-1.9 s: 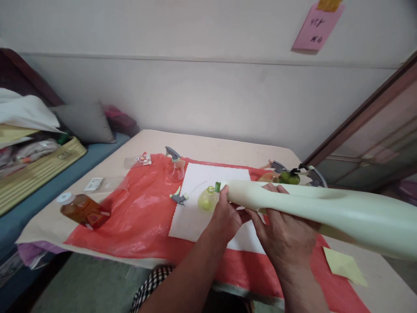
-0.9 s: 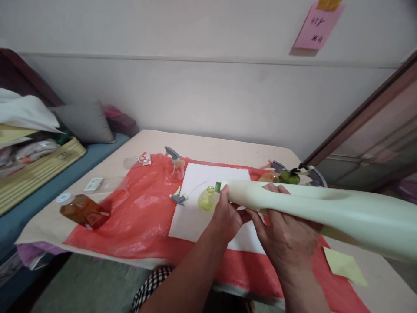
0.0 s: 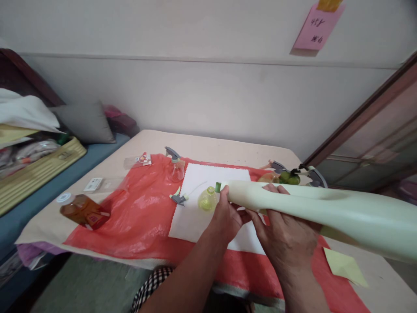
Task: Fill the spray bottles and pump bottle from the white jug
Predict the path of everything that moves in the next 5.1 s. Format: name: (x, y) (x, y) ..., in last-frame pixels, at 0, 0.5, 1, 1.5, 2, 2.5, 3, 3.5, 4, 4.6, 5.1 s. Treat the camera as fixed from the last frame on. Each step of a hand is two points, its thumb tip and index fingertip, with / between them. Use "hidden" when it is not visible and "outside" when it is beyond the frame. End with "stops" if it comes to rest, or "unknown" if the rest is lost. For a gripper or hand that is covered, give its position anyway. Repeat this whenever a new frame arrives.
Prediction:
white detergent jug with green spout: (317, 212) (316, 213) (314, 212) (311, 211) (312, 211) (312, 211) (305, 211) (269, 189) (266, 188) stops
grey and pale green spray head: (179, 198) (179, 198) (179, 198) (179, 198) (179, 198) (179, 198) (179, 198) (179, 198) (188, 193) (187, 182) (181, 179)
left hand: (228, 185)/(245, 187) (227, 185)/(244, 187) (225, 186)/(243, 187) (224, 185)/(241, 186) (225, 185)/(242, 187) (225, 185)/(242, 186) (229, 185)/(240, 189) (197, 185)/(196, 186) (182, 199)/(187, 196) (188, 180)/(182, 174) (182, 175)/(173, 166)
right hand: (253, 204)/(266, 188) (252, 203)/(265, 188) (250, 203)/(263, 186) (249, 204)/(260, 187) (249, 204)/(260, 186) (249, 204)/(261, 187) (257, 204)/(272, 199) (274, 196)/(280, 191) (264, 192)/(273, 190) (263, 199)/(272, 201) (240, 200)/(243, 200)

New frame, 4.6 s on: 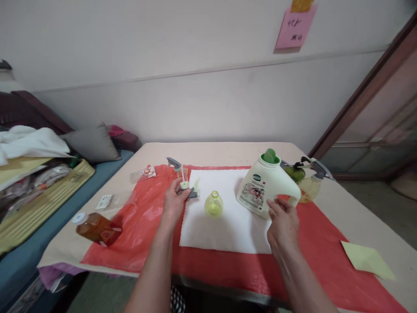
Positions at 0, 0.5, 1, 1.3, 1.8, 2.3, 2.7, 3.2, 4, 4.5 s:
yellow translucent spray bottle: (214, 204) (214, 204) (214, 204) (215, 204) (220, 204) (215, 207) (221, 210) (225, 206) (227, 201) (226, 201)
grey and pale green spray head: (188, 190) (182, 188) (173, 185) (170, 183) (164, 186) (191, 193) (195, 194) stops
left hand: (191, 188)/(185, 182) (184, 184)/(175, 176) (175, 182)/(163, 173) (173, 183)/(166, 175) (169, 184)/(163, 176) (195, 193)/(193, 185) (199, 194)/(197, 186) (196, 191)/(191, 182) stops
right hand: (267, 197)/(278, 198) (245, 202)/(248, 201) (210, 215)/(221, 194) (212, 215)/(218, 196) (220, 216)/(225, 195) (216, 218)/(219, 195) (224, 223)/(230, 199) (241, 205)/(232, 196) (241, 205)/(239, 189) (241, 205)/(236, 196)

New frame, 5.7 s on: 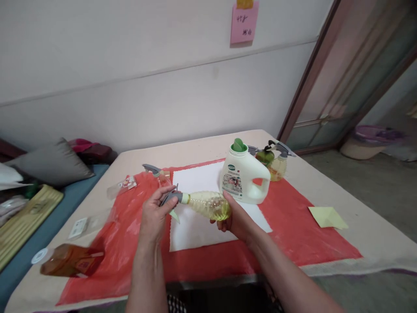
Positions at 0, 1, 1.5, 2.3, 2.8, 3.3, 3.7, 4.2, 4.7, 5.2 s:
yellow translucent spray bottle: (209, 205) (199, 206) (205, 214) (287, 170) (273, 177) stops
grey and pale green spray head: (173, 198) (162, 189) (181, 190) (296, 155) (279, 162) stops
pink translucent spray bottle: (162, 182) (162, 182) (162, 182) (162, 182) (162, 182) (162, 182) (161, 184) (203, 204) (194, 208) (195, 218)
grey and pale green spray head: (152, 170) (152, 170) (152, 170) (152, 170) (152, 170) (152, 170) (153, 170) (175, 184) (162, 191) (164, 189)
left hand: (177, 195)/(172, 185) (160, 185)/(162, 185) (180, 191)/(182, 188) (180, 190)/(182, 185) (184, 190)/(184, 190) (173, 190)/(164, 181) (163, 173)/(155, 175) (188, 190)/(190, 184) (172, 186)/(178, 190) (176, 186)/(181, 190)
right hand: (223, 191)/(210, 206) (211, 206)/(204, 206) (201, 239)/(202, 197) (274, 175)/(294, 171) (266, 181)/(287, 179) unknown

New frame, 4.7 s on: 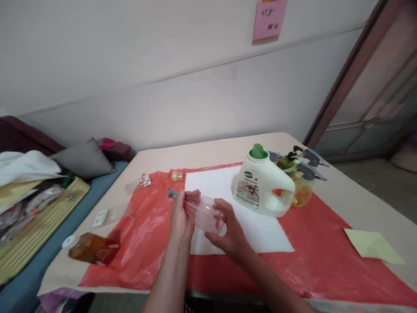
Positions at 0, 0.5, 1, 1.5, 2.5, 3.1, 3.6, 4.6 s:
white detergent jug with green spout: (262, 183) (262, 183) (262, 183) (262, 183) (268, 195) (312, 217) (311, 209) (306, 204)
pink translucent spray bottle: (206, 215) (206, 225) (215, 209) (213, 215) stops
grey and pale green spray head: (174, 195) (176, 192) (146, 194) (185, 200) (184, 205) stops
left hand: (185, 189)/(190, 194) (188, 190)/(193, 194) (156, 186)/(162, 191) (189, 207)/(183, 205) (245, 199)/(229, 188) (231, 195)/(242, 194) (231, 199)/(244, 195) (224, 199)/(239, 193)
right hand: (209, 228)/(213, 205) (212, 239)/(209, 210) (214, 222)/(220, 204) (237, 208)/(242, 196) (255, 201)/(266, 192) (267, 216)/(276, 211) (252, 205)/(269, 192) (239, 206)/(249, 194)

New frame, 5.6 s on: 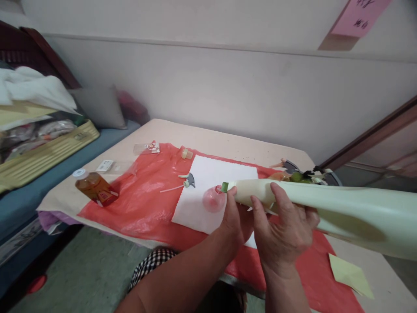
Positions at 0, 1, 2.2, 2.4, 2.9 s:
white detergent jug with green spout: (326, 213) (324, 211) (322, 210) (321, 208) (319, 207)
right hand: (255, 195)/(274, 184) (255, 194)/(271, 183) (253, 196)/(267, 183) (253, 196)/(266, 184) (251, 196)/(263, 184)

